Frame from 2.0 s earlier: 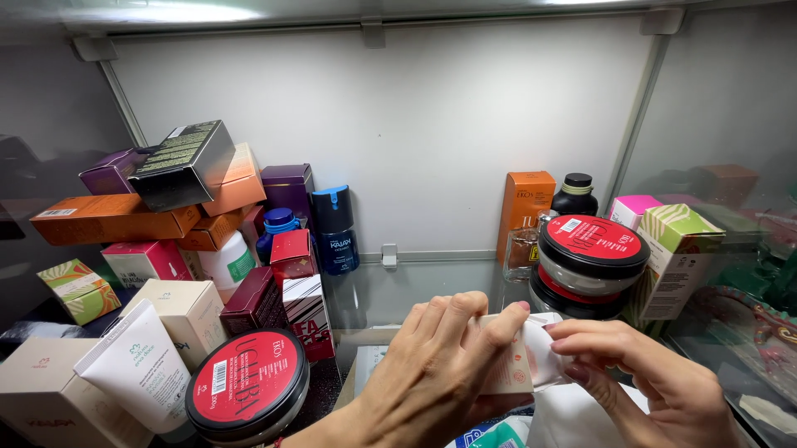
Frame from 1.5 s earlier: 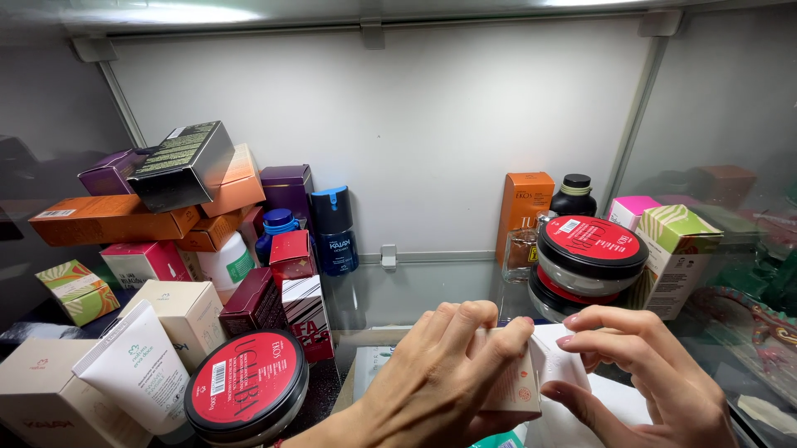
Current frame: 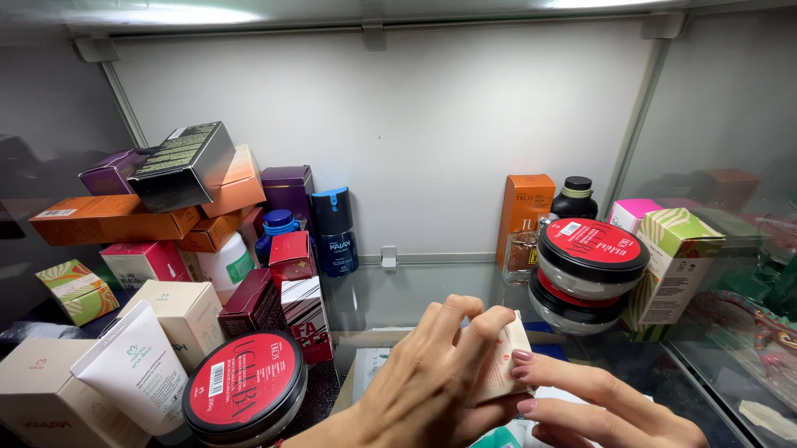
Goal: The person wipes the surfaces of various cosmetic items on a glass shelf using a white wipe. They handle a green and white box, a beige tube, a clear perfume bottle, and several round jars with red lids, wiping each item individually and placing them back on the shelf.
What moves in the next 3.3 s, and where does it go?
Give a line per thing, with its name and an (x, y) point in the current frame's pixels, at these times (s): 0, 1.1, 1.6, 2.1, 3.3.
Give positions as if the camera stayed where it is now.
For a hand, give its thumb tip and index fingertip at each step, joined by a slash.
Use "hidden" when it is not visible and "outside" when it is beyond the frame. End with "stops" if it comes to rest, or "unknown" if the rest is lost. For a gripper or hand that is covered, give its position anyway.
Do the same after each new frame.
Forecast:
beige sunscreen box: (501, 361) (495, 358) (475, 327) (493, 358) (483, 331)
white wipe: (554, 408) (554, 408) (605, 421) (514, 327) (535, 308)
left hand: (525, 392)/(508, 318) (529, 396)/(499, 326) (505, 335)/(461, 275) (526, 379)/(497, 297) (455, 287)/(500, 296)
right hand: (541, 436)/(512, 406) outside/(524, 366) outside/(612, 396) (522, 375)/(499, 302) (561, 367)/(540, 277)

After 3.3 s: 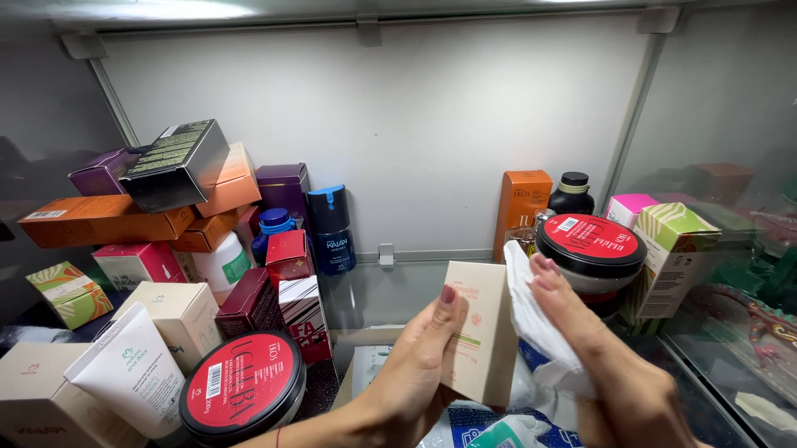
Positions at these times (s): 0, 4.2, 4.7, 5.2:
beige sunscreen box: (481, 331) (676, 334) stops
white wipe: (538, 321) hidden (507, 397) (508, 350)
round jar with red lid: (242, 386) (247, 386) (397, 390) (459, 358)
left hand: (452, 287)/(498, 295) (320, 410)/(264, 345) (438, 444)/(421, 358) (486, 420)/(434, 277)

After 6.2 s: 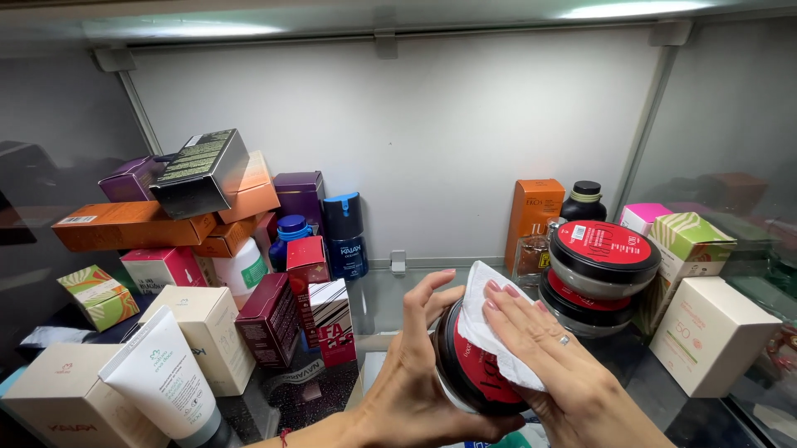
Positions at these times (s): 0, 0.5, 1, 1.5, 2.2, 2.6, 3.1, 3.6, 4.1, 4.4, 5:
white wipe: (498, 324) (493, 377) (508, 349) (517, 347) (547, 328) (571, 406) (548, 332) (547, 326) (582, 367) (562, 392) (567, 389)
round jar with red lid: (486, 355) (466, 326) (468, 342) (470, 348) (521, 390) (498, 356) (497, 365) (490, 365) (481, 335) (545, 276) (628, 210)
left hand: (510, 427)/(450, 274) (491, 370)/(434, 266) (506, 415)/(470, 286) (505, 379)/(495, 292) (507, 402)/(499, 319) (533, 411)/(480, 296) (523, 427)/(487, 296) (512, 432)/(491, 301) (518, 393)/(467, 269) (595, 329)/(522, 218) (689, 235)/(606, 158)
right hand: (511, 384)/(488, 313) (520, 437)/(470, 367) (519, 432)/(488, 355) (516, 421)/(500, 336) (602, 348)/(502, 335) (552, 324)/(470, 332) (551, 323)/(505, 324) (550, 307)/(506, 320) (581, 427)/(552, 353) (558, 447)/(530, 388) outside/(533, 396)

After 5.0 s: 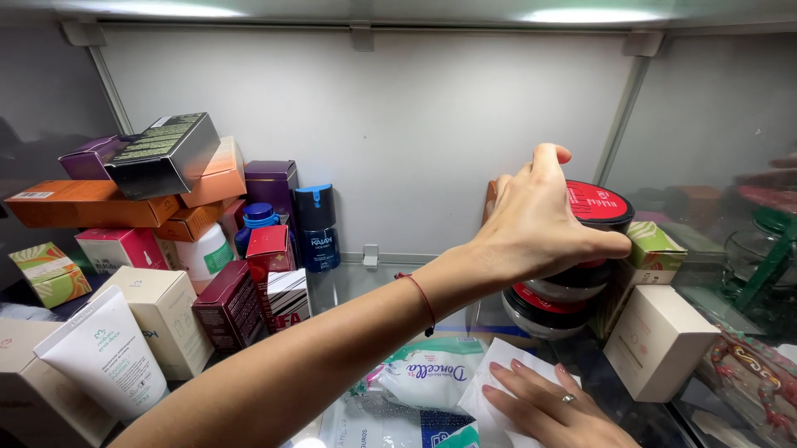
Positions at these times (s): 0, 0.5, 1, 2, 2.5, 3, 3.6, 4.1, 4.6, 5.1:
white wipe: (513, 392) (509, 396) (509, 390) (514, 391) (487, 371) stops
pink and white striped box: (289, 301) (289, 301) (289, 301) (422, 357) (457, 394) (452, 395) (448, 370) (429, 358) (446, 363) (435, 370)
left hand: (626, 245)/(563, 164) (620, 289)/(559, 165) (327, 285)/(322, 245) (438, 375)/(463, 310) (474, 397)/(507, 373) (456, 400)/(493, 351) (437, 364)/(460, 362) (458, 375)/(466, 384) (472, 411)/(487, 400) (478, 400)/(498, 411)
right hand: outside/(486, 397) (514, 439)/(483, 400) (510, 443)/(484, 394) outside/(490, 377) (481, 416)/(469, 368) (521, 415)/(480, 377) (484, 411)/(508, 435) (506, 388)/(470, 400) (536, 423)/(515, 420) (538, 425)/(533, 414)

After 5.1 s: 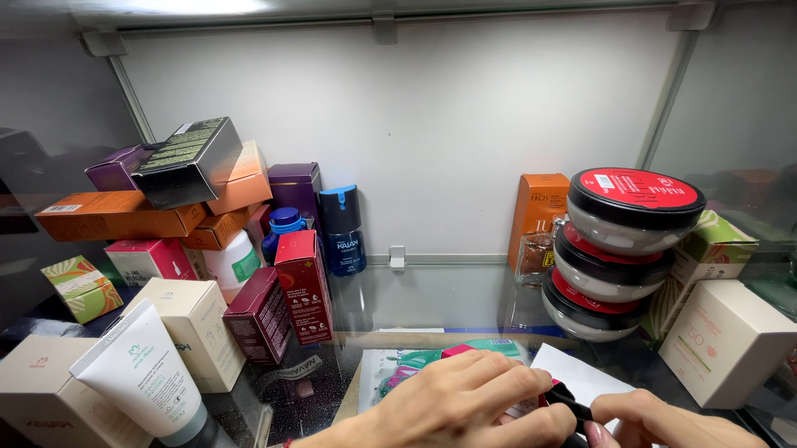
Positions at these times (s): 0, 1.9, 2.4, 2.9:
white wipe: (580, 383) (569, 436) (489, 325) (517, 307)
pink and white striped box: (498, 376) (416, 309) stops
small black tube: (573, 408) (512, 332) (488, 348) hidden
left hand: (539, 406)/(563, 418) (492, 344)/(508, 323) (507, 353)/(513, 318) (511, 358)/(510, 303)
right hand: (591, 430)/(585, 418) (576, 418)/(557, 396) (539, 383)/(511, 323) (532, 404)/(503, 331)

